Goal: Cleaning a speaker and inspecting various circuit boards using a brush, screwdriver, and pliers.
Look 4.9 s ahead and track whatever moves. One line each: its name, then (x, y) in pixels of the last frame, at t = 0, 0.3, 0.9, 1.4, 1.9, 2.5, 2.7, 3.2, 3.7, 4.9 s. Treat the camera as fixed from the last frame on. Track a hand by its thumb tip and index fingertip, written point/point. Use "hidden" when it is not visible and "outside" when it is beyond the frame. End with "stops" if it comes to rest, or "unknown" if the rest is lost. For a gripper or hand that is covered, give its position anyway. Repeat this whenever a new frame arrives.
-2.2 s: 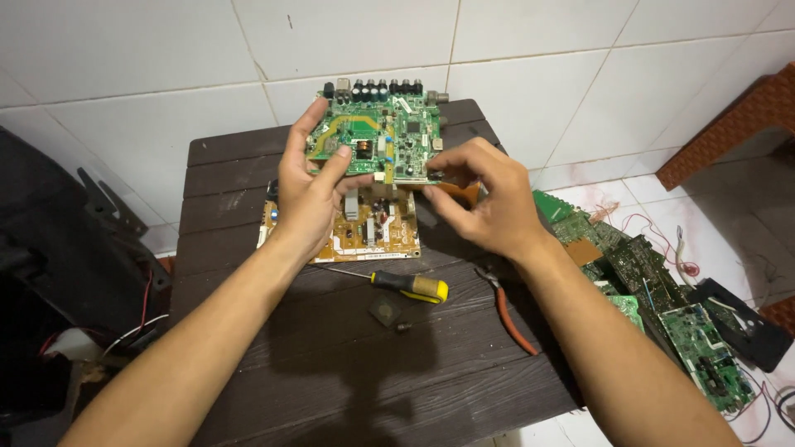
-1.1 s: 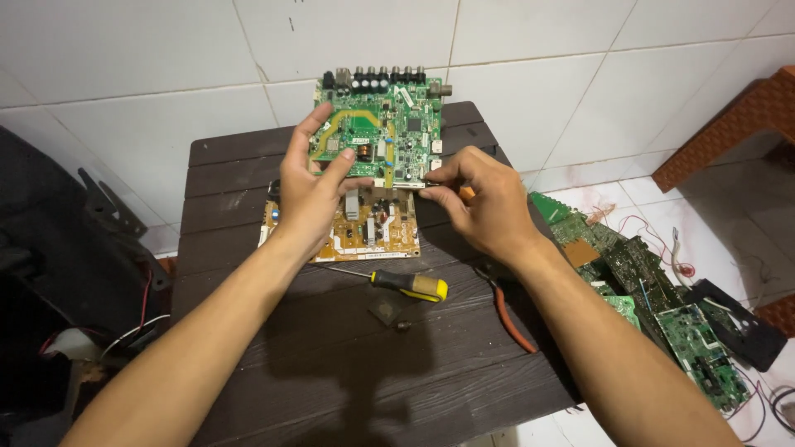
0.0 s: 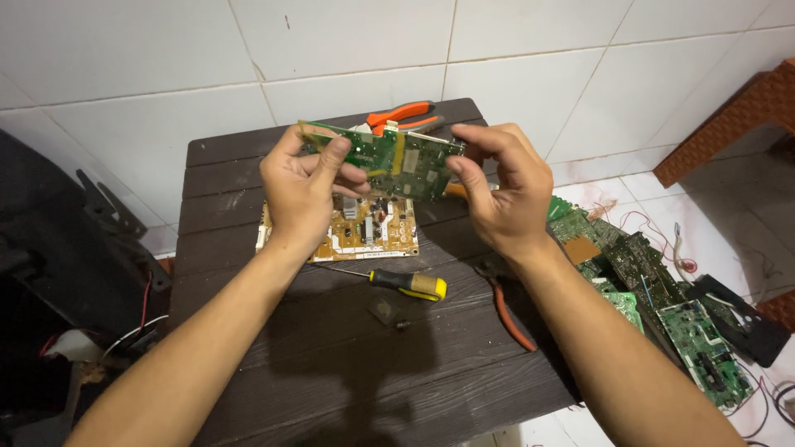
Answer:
green circuit board with yellow stripe: (383, 160) (382, 161) (392, 177) (383, 161) (388, 132) (392, 129) (391, 129) (388, 129) (389, 130) (375, 137)
left hand: (340, 139)/(337, 135) (334, 139)/(334, 140) (335, 145)/(359, 120) (333, 133)/(349, 103) (346, 151)/(331, 97) (353, 162)/(340, 105) (355, 163)/(347, 111) (342, 159)/(349, 118) (359, 179)/(350, 123) (361, 165)/(355, 135)
right hand: (449, 150)/(455, 125) (428, 168)/(451, 128) (406, 196)/(411, 174) (406, 199)/(393, 194) (408, 192)/(396, 200) (419, 189)/(402, 196) (422, 193)/(404, 197) (421, 189)/(402, 196) (422, 188)/(404, 198) (405, 192)/(407, 207)

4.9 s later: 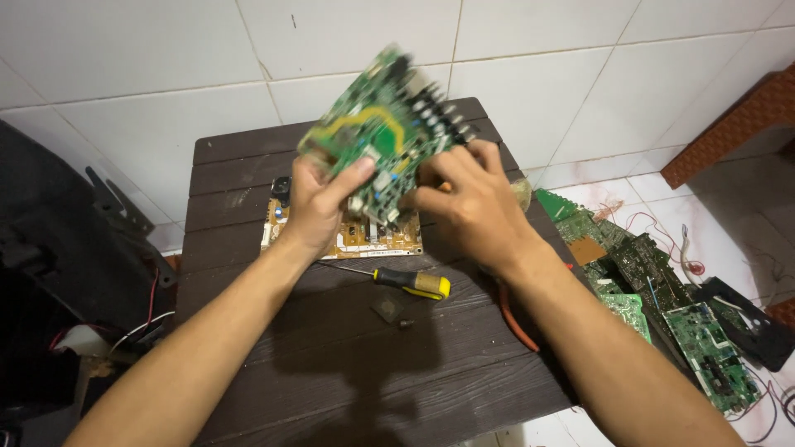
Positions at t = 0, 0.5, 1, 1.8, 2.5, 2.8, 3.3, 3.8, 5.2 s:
green circuit board with yellow stripe: (385, 134) (377, 148) (379, 148) (384, 157) (435, 212) (438, 213) (426, 180) (414, 164) (415, 148)
left hand: (371, 161)/(364, 131) (360, 153)/(369, 158) (366, 158)/(368, 146) (393, 169)/(385, 155) (407, 268)/(447, 201) (426, 248)/(449, 203) (432, 211)/(444, 192) (424, 189)/(406, 139) (380, 163)/(396, 178)
right hand: (413, 189)/(415, 204) (407, 189)/(408, 208) (406, 193)/(407, 207) (429, 183)/(452, 149) (463, 238)/(465, 170) (465, 241)/(471, 188) (458, 259)/(454, 146) (463, 241)/(461, 162) (451, 159)/(454, 136)

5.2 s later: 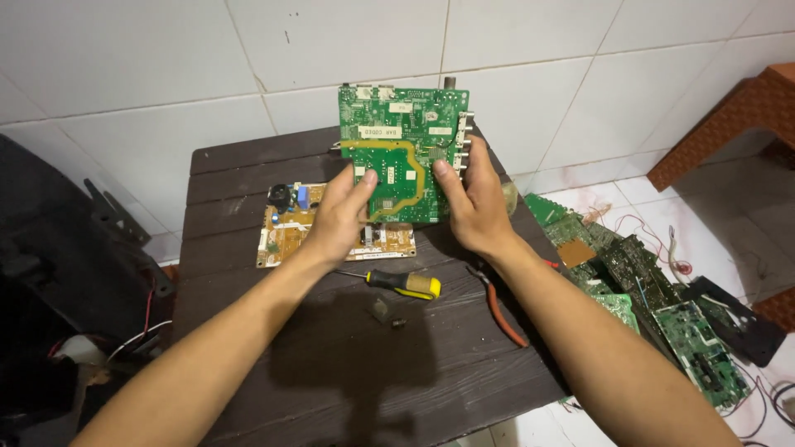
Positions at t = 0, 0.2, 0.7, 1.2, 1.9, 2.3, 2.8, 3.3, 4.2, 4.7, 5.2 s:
green circuit board with yellow stripe: (402, 153) (405, 151) (401, 151) (402, 154) (398, 153) (403, 153) (400, 158) (403, 162) (414, 168) (413, 166) (403, 164)
left hand: (370, 168)/(386, 182) (374, 173)/(381, 179) (386, 188)/(381, 177) (391, 191)/(389, 181) (389, 186)/(390, 179) (381, 186)/(384, 182) (379, 193)/(383, 188) (379, 189)/(386, 198) (398, 209)/(392, 205) (401, 212)/(392, 208) (393, 177)/(363, 202)
right hand: (436, 162)/(439, 141) (439, 158)/(442, 138) (437, 161)/(443, 135) (438, 162)/(442, 137) (438, 160)/(440, 137) (442, 158)/(443, 138) (436, 159)/(440, 138) (435, 164)/(435, 141) (423, 171)/(444, 154) (442, 155)/(447, 160) (453, 155)/(444, 164)

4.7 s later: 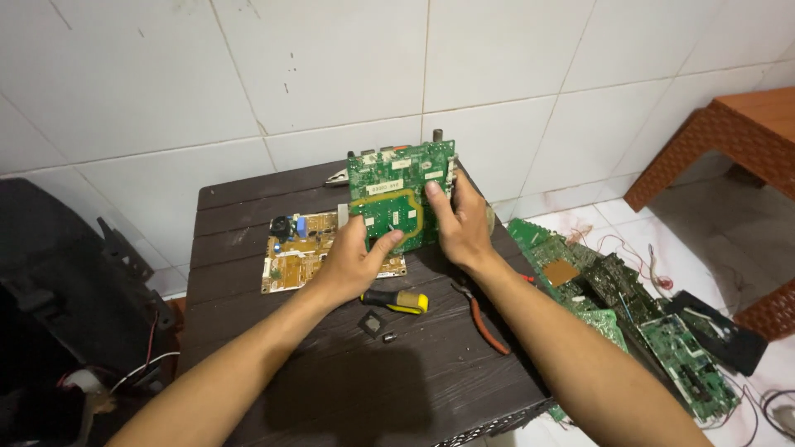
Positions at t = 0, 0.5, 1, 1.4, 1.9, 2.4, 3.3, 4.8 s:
green circuit board with yellow stripe: (400, 196) (391, 194) (380, 202) (378, 206) (374, 206) (372, 207) stops
left hand: (391, 237)/(383, 234) (382, 205)/(357, 229) (387, 204)/(381, 197) (392, 199)/(379, 207) (390, 203)/(383, 209) (388, 207)/(385, 207) (393, 213)/(389, 207) (404, 223)/(399, 215)
right hand: (424, 185)/(429, 189) (432, 185)/(426, 193) (422, 192)/(415, 197) (416, 200)/(415, 199) (416, 202)/(413, 202) (414, 204)/(411, 200) stops

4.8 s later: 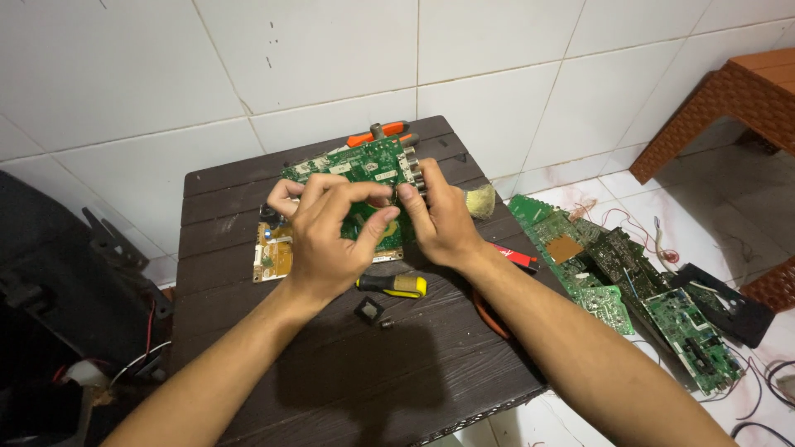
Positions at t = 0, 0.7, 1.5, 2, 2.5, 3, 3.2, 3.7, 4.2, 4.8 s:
green circuit board with yellow stripe: (356, 192) (358, 193) (373, 167) (387, 177) (385, 181) (390, 179) (376, 175) (365, 170) (279, 153) (298, 156)
orange-handled brush: (472, 201) (472, 201) (472, 201) (472, 201) (472, 201) (472, 201) (472, 201) (444, 196) (428, 193) (295, 130)
left hand: (392, 203)/(386, 194) (384, 188)/(360, 154) (360, 188)/(348, 178) (360, 184)/(363, 176) (367, 189)/(351, 171) (358, 186)/(363, 185) (360, 190)/(365, 187) (360, 180)/(338, 164) (268, 160)/(271, 155) (277, 152)/(298, 137)
right hand: (401, 185)/(399, 182) (401, 188)/(399, 180) (424, 176)/(414, 132) (429, 170)/(422, 150) (430, 168)/(426, 156) (429, 168)/(428, 122) (430, 172)/(432, 119) (430, 167)/(427, 134) (438, 204)/(437, 187) (284, 139)/(283, 123)

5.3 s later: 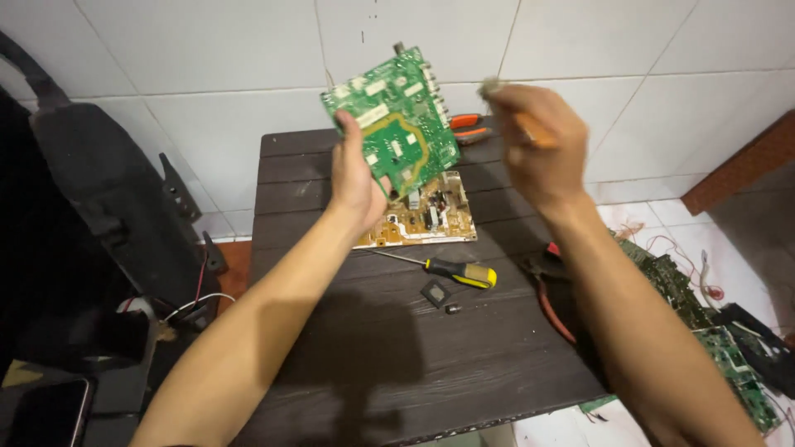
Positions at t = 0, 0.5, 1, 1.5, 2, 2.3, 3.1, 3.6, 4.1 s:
green circuit board with yellow stripe: (393, 124) (361, 120) (339, 129) (336, 136) (341, 146) (351, 152) stops
brown circuit board: (412, 216) (412, 216) (412, 216) (401, 214) (427, 205) (442, 208) (436, 199) (420, 200) (436, 173)
orange-handled brush: (522, 118) (489, 164) (454, 185) (453, 208) (515, 177) (535, 175) (538, 150) (519, 153) (540, 142)
left hand: (337, 105)/(382, 108) (299, 115)/(339, 109) (326, 123)/(319, 118) (342, 133)/(286, 129) (368, 139)/(289, 142) (375, 117)/(314, 138) (421, 163)/(485, 156) (395, 158)/(422, 145) (439, 206)/(440, 160)
right hand: (498, 97)/(483, 98) (463, 165)/(462, 161) (457, 198)/(450, 193) (445, 230)/(446, 214) (495, 211)/(496, 206) (519, 208)/(506, 193) (501, 181)/(497, 161) (481, 179)/(482, 154) (492, 149)/(499, 132)

